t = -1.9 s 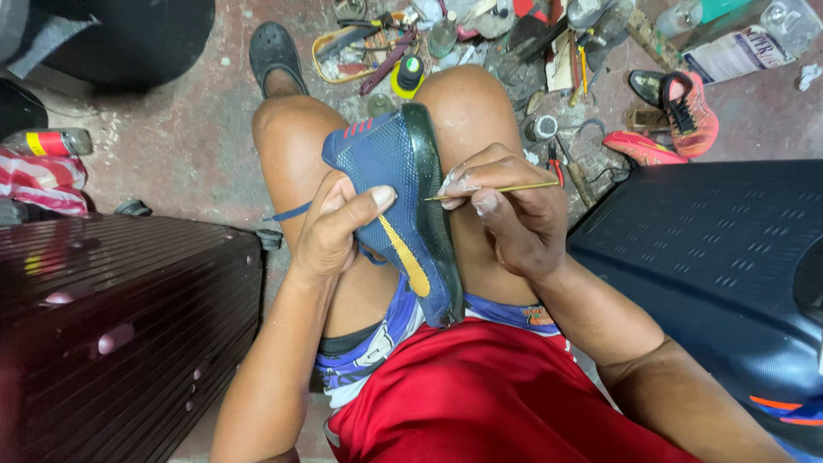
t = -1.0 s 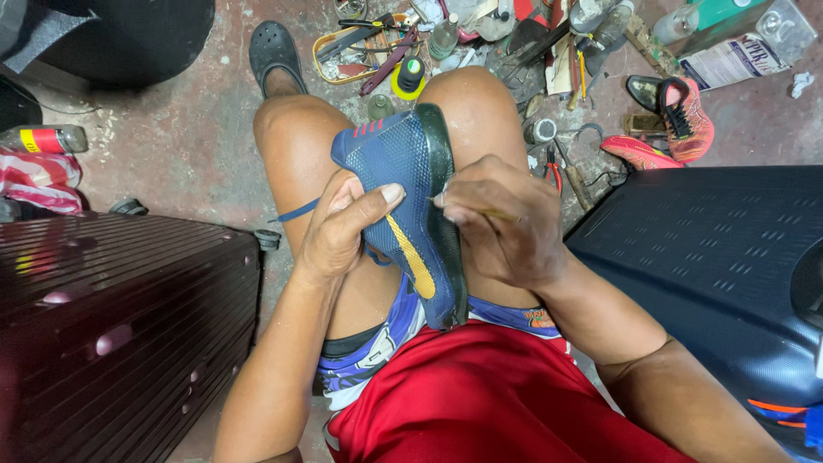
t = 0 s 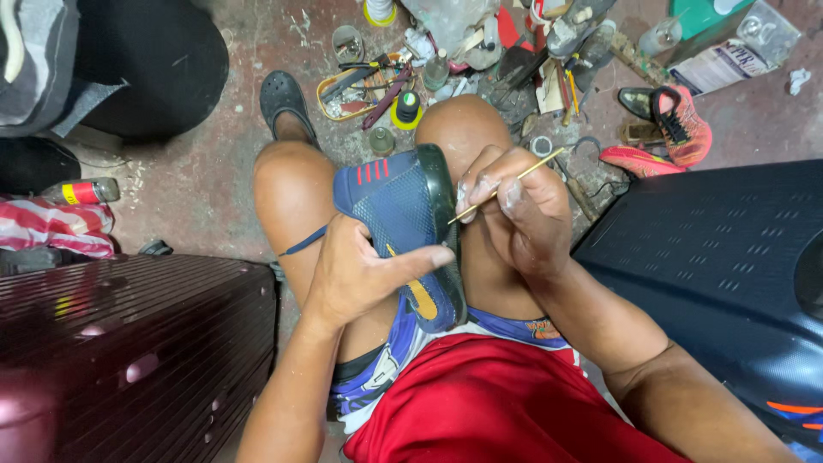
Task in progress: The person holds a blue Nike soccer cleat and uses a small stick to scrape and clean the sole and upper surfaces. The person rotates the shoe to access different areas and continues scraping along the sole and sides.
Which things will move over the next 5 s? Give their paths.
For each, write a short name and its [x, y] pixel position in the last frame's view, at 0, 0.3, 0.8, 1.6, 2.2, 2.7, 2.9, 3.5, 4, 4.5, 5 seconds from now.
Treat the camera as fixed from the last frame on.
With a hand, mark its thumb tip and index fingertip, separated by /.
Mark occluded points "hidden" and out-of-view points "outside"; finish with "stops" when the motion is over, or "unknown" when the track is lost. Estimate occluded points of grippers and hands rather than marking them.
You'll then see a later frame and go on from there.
blue Nike shoe with yellow swoosh: [409, 229] [412, 216] [435, 206] [431, 203] [430, 201] [429, 200] [439, 194] [444, 187] [444, 182] [446, 180] [445, 186]
thin wooden stick: [507, 185] [522, 180] [519, 220] [520, 204] [512, 219] [548, 178] [555, 165] [579, 184] [547, 235] [544, 229] [566, 199]
left hand: [442, 257]/[432, 223] [458, 245]/[436, 218] [467, 231]/[439, 218] [463, 231]/[441, 208] [461, 228]/[442, 207] [465, 236]/[442, 208] [471, 246]/[453, 196] [471, 233]/[451, 174] [472, 225]/[453, 181] [473, 225]/[455, 178] [475, 233]/[458, 178]
right hand: [515, 188]/[484, 195] [536, 182]/[500, 190] [499, 219]/[496, 212] [486, 201]/[490, 194] [486, 210]/[488, 205] [540, 191]/[517, 192] [559, 169]/[530, 184] [586, 191]/[535, 191] [520, 223]/[524, 213] [514, 218]/[519, 211] [543, 193]/[530, 184]

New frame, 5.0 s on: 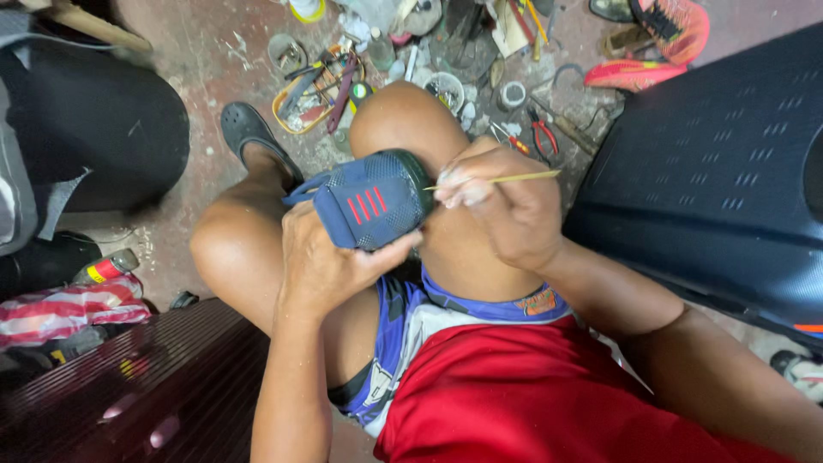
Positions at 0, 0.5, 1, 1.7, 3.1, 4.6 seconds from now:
blue Nike shoe with yellow swoosh: [373, 198] [376, 200] [375, 208] [374, 204] [353, 180] [344, 189]
thin wooden stick: [492, 181] [494, 150] [521, 193] [510, 203] [527, 160] [469, 146]
left hand: [420, 235]/[384, 186] [399, 234]/[387, 199] [444, 264]/[409, 221] [435, 254]/[408, 221] [432, 268]/[397, 229] [419, 273]/[408, 250]
right hand: [465, 183]/[451, 176] [494, 157]/[465, 155] [501, 201]/[482, 195] [474, 207]/[470, 199] [522, 166]/[493, 176] [448, 155]/[430, 159]

